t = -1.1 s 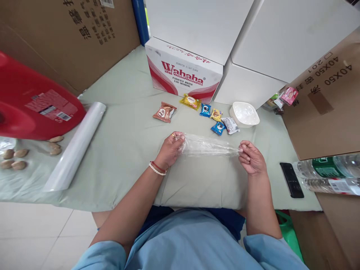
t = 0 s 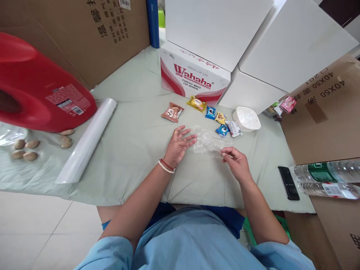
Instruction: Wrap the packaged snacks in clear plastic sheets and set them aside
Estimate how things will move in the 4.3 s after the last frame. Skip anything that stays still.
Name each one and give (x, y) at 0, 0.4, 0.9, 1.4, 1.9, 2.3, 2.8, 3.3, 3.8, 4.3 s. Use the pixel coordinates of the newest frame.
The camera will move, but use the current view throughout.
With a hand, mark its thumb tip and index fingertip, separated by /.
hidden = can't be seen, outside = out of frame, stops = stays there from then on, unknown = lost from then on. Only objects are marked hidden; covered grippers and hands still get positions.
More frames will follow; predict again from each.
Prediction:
clear plastic sheet: (207, 141) (207, 142) (221, 165) (215, 183) (207, 168) (210, 171) (206, 170) stops
blue snack packet: (223, 130) (223, 130) (223, 130) (223, 130) (223, 130) (223, 130) (223, 130) (223, 130) (226, 124) (208, 163)
left hand: (190, 143)/(185, 128) (192, 142)/(187, 128) (205, 150)/(195, 129) (202, 147)/(198, 154) (190, 151)/(189, 147) (195, 157)/(193, 143) (189, 156)/(185, 140) (193, 152)/(189, 140) (189, 155)/(187, 142) (189, 156)/(188, 142)
right hand: (222, 152)/(220, 150) (209, 146)/(209, 141) (231, 162)/(228, 164) (229, 163)/(228, 166) (221, 155)/(220, 152) (234, 151)/(233, 153) (213, 173)/(212, 161) (214, 158)/(209, 154) (228, 127)/(226, 124) (215, 160)/(214, 156)

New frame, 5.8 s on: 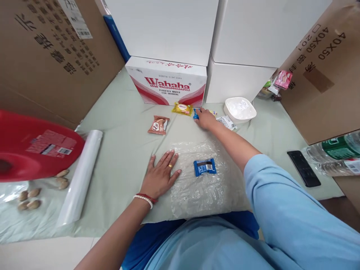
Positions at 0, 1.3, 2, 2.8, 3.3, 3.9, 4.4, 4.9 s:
blue snack packet: (197, 113) (210, 162) (199, 167) (194, 169) (209, 164) (209, 167) (205, 168) (205, 168)
right hand: (197, 119)/(196, 112) (211, 168)/(207, 156) (204, 173)/(198, 160) (232, 194)/(229, 196) (245, 193)/(241, 193) (248, 193)/(243, 193) (241, 210)/(237, 202) (245, 198)/(245, 202)

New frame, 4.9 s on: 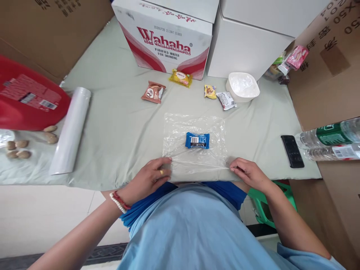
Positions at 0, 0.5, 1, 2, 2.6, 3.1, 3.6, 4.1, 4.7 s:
clear plastic sheet: (196, 149) (196, 135) (197, 132) (200, 132) (194, 135) (194, 139) (196, 135) (201, 137) (192, 135)
blue snack packet: (197, 143) (197, 143) (197, 143) (201, 141) (194, 137) (194, 141) (197, 136) (198, 138) (193, 135)
blue snack packet: (197, 140) (197, 140) (197, 140) (199, 139) (194, 135) (193, 139) (195, 135) (198, 136) (192, 134)
left hand: (170, 177)/(173, 173) (166, 141)/(165, 141) (158, 117)/(158, 113) (201, 146)/(207, 142) (184, 143)/(192, 146) (185, 127)/(173, 119) (195, 140)/(201, 140) (194, 146)/(200, 137) (185, 138)/(185, 133)
right hand: (232, 169)/(232, 173) (233, 144)/(234, 146) (228, 128)/(227, 131) (202, 121)/(200, 122) (202, 145)/(191, 143) (200, 146)/(189, 144) (200, 150)/(191, 147) (212, 137)/(212, 131) (195, 131)/(196, 133)

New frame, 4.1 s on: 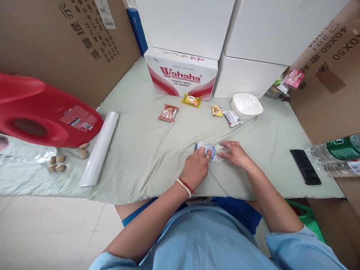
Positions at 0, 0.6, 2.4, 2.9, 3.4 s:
clear plastic sheet: (210, 151) (204, 149) (281, 122) (280, 112) (280, 99)
blue snack packet: (208, 152) (204, 150) (281, 122) (280, 112) (280, 99)
blue snack packet: (208, 151) (204, 149) (281, 121) (281, 112) (280, 99)
left hand: (205, 160)/(210, 152) (196, 153)/(196, 148) unknown
right hand: (221, 151)/(221, 146) (205, 146)/(206, 147) (285, 114)/(286, 115) unknown

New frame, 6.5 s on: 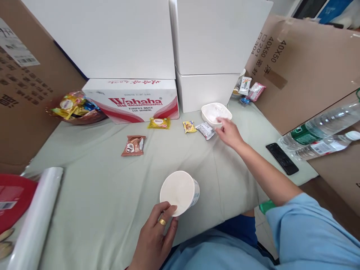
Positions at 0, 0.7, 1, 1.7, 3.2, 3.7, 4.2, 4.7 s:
white paper cup with blue print: (179, 193) (229, 173) (234, 168) (224, 178) (192, 197) stops
white snack packet with green label: (245, 86) (245, 86) (245, 86) (245, 86) (232, 104) (237, 118) (247, 145) (251, 142)
left hand: (172, 216)/(178, 208) (167, 215)/(170, 205) (150, 218)/(152, 206) (152, 216)/(152, 207) unknown
right hand: (215, 127)/(214, 121) (240, 191)/(232, 190) (243, 185)/(237, 182) (238, 192)/(229, 193) (232, 111)/(232, 104) unknown

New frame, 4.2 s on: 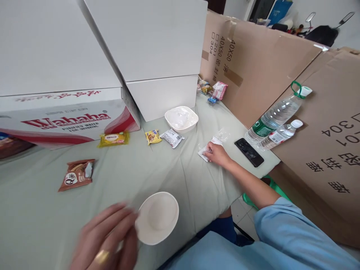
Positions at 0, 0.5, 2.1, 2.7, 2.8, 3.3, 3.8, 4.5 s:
white paper cup with blue print: (157, 218) (157, 218) (157, 218) (157, 218) (165, 228) (160, 220) (155, 224) (164, 220)
white snack packet with green label: (209, 149) (213, 145) (196, 156) outside outside (110, 268) (106, 257) outside
left hand: (145, 218)/(157, 205) (202, 157)/(211, 151) unknown
right hand: (205, 154)/(209, 152) (217, 149)/(216, 149) (208, 147)/(204, 141) (140, 216)/(139, 215) (143, 226)/(139, 231) (145, 213)/(148, 209) (147, 227)/(137, 216) (145, 220)/(149, 224)

